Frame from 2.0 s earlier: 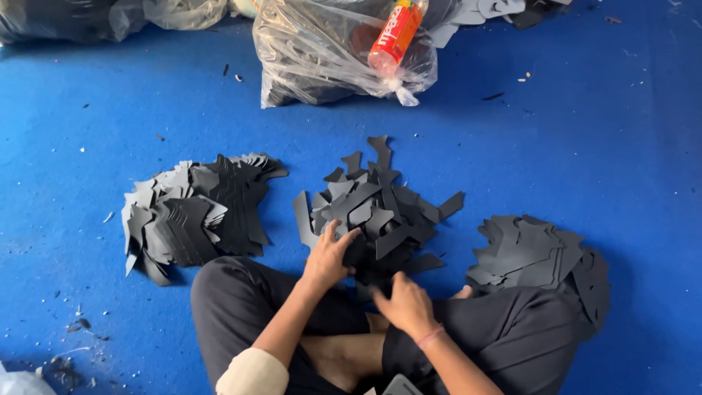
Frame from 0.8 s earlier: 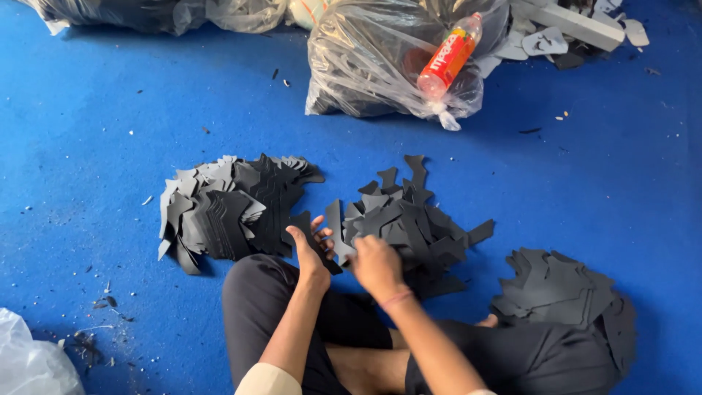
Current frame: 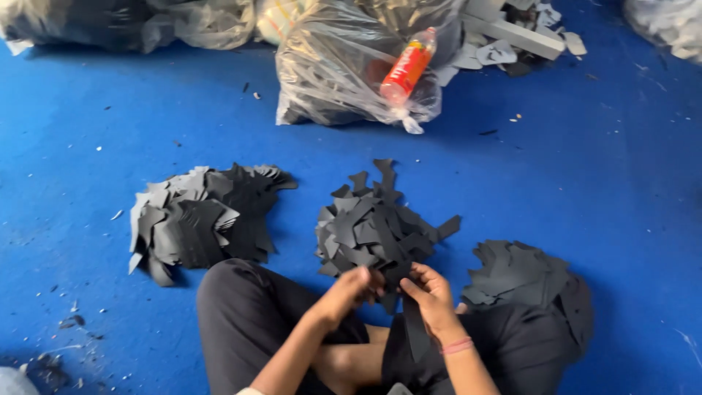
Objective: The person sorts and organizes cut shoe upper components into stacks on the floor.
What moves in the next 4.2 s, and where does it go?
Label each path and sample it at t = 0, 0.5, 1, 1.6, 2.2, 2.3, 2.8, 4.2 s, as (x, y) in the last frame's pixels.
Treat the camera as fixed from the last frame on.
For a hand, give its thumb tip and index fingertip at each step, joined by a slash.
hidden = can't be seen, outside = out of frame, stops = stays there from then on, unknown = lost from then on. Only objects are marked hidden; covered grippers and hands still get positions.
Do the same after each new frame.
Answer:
small stack of black shoe upper pieces: (333, 272) (373, 305) (370, 302) (365, 292) (354, 304) (354, 301) (358, 299) (347, 290)
black shoe upper piece: (412, 313) (391, 291) (393, 288) (577, 283) hidden hidden hidden hidden
black shoe upper piece: hidden hidden hidden hidden (395, 239) (410, 249) (443, 242) (559, 291)
left hand: (362, 269)/(379, 278) (391, 295)/(387, 288) (387, 291)/(383, 291) (350, 268)/(375, 283) (343, 275)/(365, 276) (343, 273)/(366, 274) (343, 270)/(370, 279) (328, 265)/(344, 258)
right hand: (405, 281)/(406, 267) (390, 290)/(393, 277) (390, 284)/(398, 275) (587, 272)/(603, 268) (398, 255)/(401, 240) (415, 255)/(417, 245) (455, 265)/(452, 254) (439, 255)/(434, 235)

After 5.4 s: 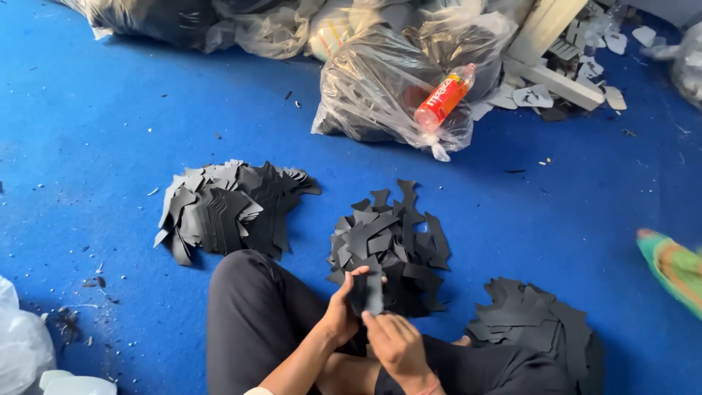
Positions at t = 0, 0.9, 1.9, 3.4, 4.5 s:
small stack of black shoe upper pieces: (355, 301) (356, 299) (364, 301) (370, 308) (374, 313)
black shoe upper piece: (373, 292) (569, 337) hidden hidden hidden
left hand: (347, 271)/(367, 267) (327, 259)/(369, 266) (373, 287)/(368, 265) (365, 272)/(372, 274) (381, 293)/(385, 284)
right hand: (375, 323)/(373, 308) (572, 349)/(581, 352) (394, 294)/(406, 278) (488, 280)/(492, 276) (385, 295)/(382, 291)

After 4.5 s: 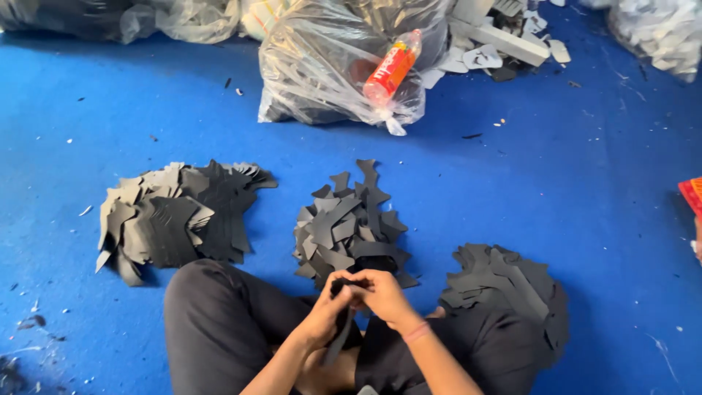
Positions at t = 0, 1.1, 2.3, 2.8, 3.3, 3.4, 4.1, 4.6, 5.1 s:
small stack of black shoe upper pieces: (342, 307) (319, 291) (325, 289) (321, 304) (324, 299) (332, 300) (318, 294) (320, 303) (320, 301)
black shoe upper piece: (347, 316) (332, 299) (540, 298) (542, 299) hidden hidden hidden hidden hidden
black shoe upper piece: (404, 281) (404, 281) (404, 281) (393, 278) (385, 278) (389, 275) (532, 274) hidden hidden
left hand: (346, 287)/(350, 276) (317, 270)/(311, 255) (324, 271)/(318, 257) (313, 267)/(320, 261) (329, 274)/(324, 268) (336, 276)/(333, 269) (316, 264)/(323, 264) stops
right hand: (351, 287)/(348, 284) (337, 298)/(339, 292) (544, 266)/(556, 259) (392, 298)/(394, 282) (409, 294)/(407, 278) (407, 290)/(403, 269) (515, 266)/(531, 269) (372, 285)/(371, 272) (366, 288)/(370, 273)

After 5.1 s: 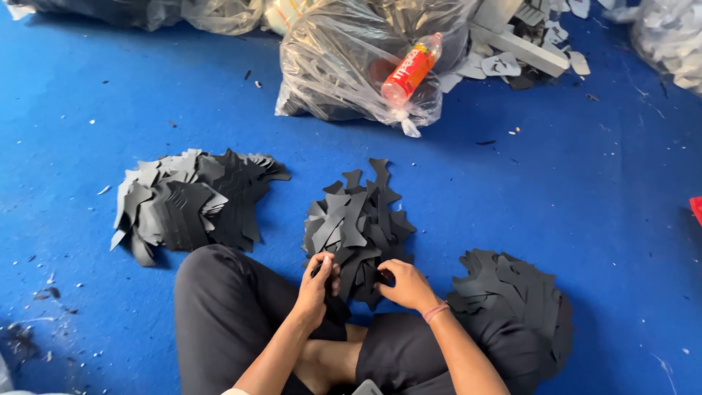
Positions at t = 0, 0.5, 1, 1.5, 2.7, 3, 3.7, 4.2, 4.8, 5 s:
small stack of black shoe upper pieces: (330, 293) (344, 299) (338, 289) (339, 291) (336, 289) (322, 289) (329, 291) (327, 290) (326, 288) (331, 294)
black shoe upper piece: (382, 281) (364, 289) (362, 281) (542, 268) hidden hidden hidden hidden hidden hidden
black shoe upper piece: hidden hidden hidden hidden (373, 253) (335, 294) (550, 311) hidden hidden hidden
black shoe upper piece: hidden hidden hidden hidden hidden hidden hidden hidden (374, 281) (354, 279)
left hand: (328, 260)/(333, 259) (353, 277)/(352, 273) (352, 278)/(343, 265) (330, 271)/(330, 255) (339, 267)/(338, 257) (323, 261)/(325, 247) (320, 261)/(322, 250) (315, 256)/(316, 256) (331, 262)/(327, 254) (342, 271)/(338, 262)
right hand: (376, 284)/(380, 270) (363, 293)/(359, 296) (357, 289)/(369, 293) (528, 271)/(538, 273) (381, 275)/(377, 265) (360, 299)/(344, 293) (552, 307)/(552, 309) (477, 266)/(486, 260) (373, 287)/(377, 271) (349, 293)/(358, 276)

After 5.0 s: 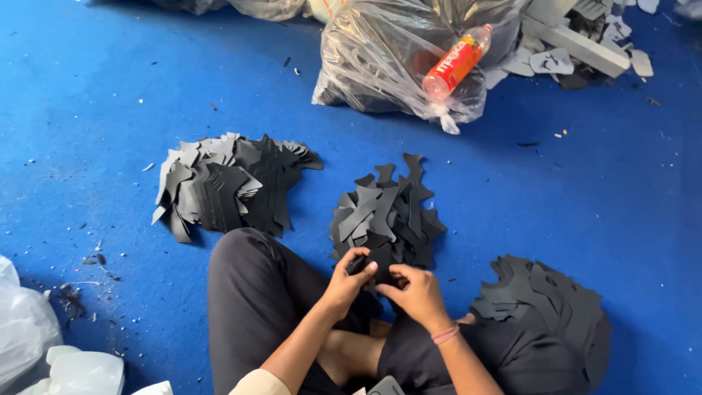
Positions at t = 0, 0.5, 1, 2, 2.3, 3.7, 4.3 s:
small stack of black shoe upper pieces: (360, 285) (361, 289) (361, 287) (369, 296) (362, 284) (352, 278) (353, 281)
black shoe upper piece: (384, 272) (384, 271) (390, 270) (567, 276) hidden hidden hidden
left hand: (372, 264)/(369, 254) (379, 268)/(378, 261) (382, 276)/(374, 259) (367, 280)/(386, 254) (360, 263)/(365, 240) (365, 257)/(359, 253) (369, 262)/(363, 254)
right hand: (379, 286)/(389, 270) (377, 284)/(377, 266) (380, 281)/(383, 264) (556, 277)/(586, 270) (569, 297)/(596, 287) (370, 264)/(367, 263) (372, 267)/(375, 257)

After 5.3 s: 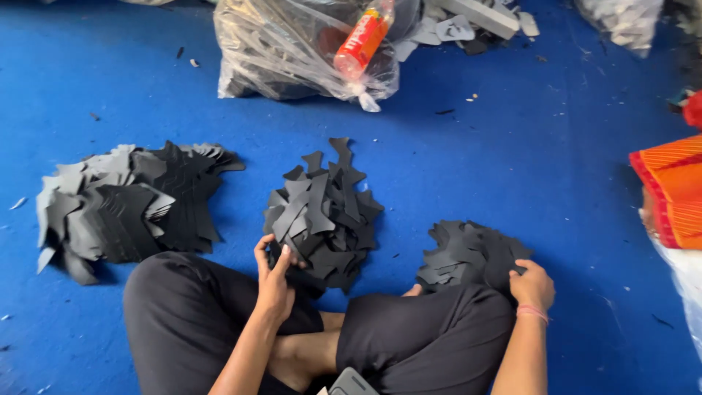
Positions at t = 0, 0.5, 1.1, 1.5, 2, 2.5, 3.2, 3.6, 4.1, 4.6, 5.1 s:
small stack of black shoe upper pieces: (294, 274) (285, 281) (292, 277) (294, 276) (293, 278) (296, 278) (269, 280) (278, 284) (300, 287) (313, 286) (313, 288)
layered pile of black shoe upper pieces: (475, 260) (471, 255) (488, 258) (490, 256) (499, 248) (498, 238) (482, 243) stops
black shoe upper piece: hidden hidden hidden hidden hidden hidden hidden hidden (362, 269) (333, 280) (337, 273)
left hand: (289, 248)/(279, 236) (265, 246)/(269, 237) (279, 243)/(278, 236) (279, 242)/(280, 234) (279, 242)/(280, 237) (278, 242)/(279, 235) (257, 247)/(255, 237) (258, 249)/(263, 244) (308, 258)/(309, 251) (323, 267)/(318, 260) (322, 269)/(323, 264)
right hand: (515, 270)/(522, 259) (476, 283)/(492, 238) (476, 345)/(483, 324) (473, 299)/(482, 284) (458, 284)/(490, 264) (467, 275)/(492, 253) (444, 279)/(414, 254) (315, 212)/(296, 208) (361, 258)/(365, 243) (332, 275)/(326, 267) (324, 287)/(327, 256)

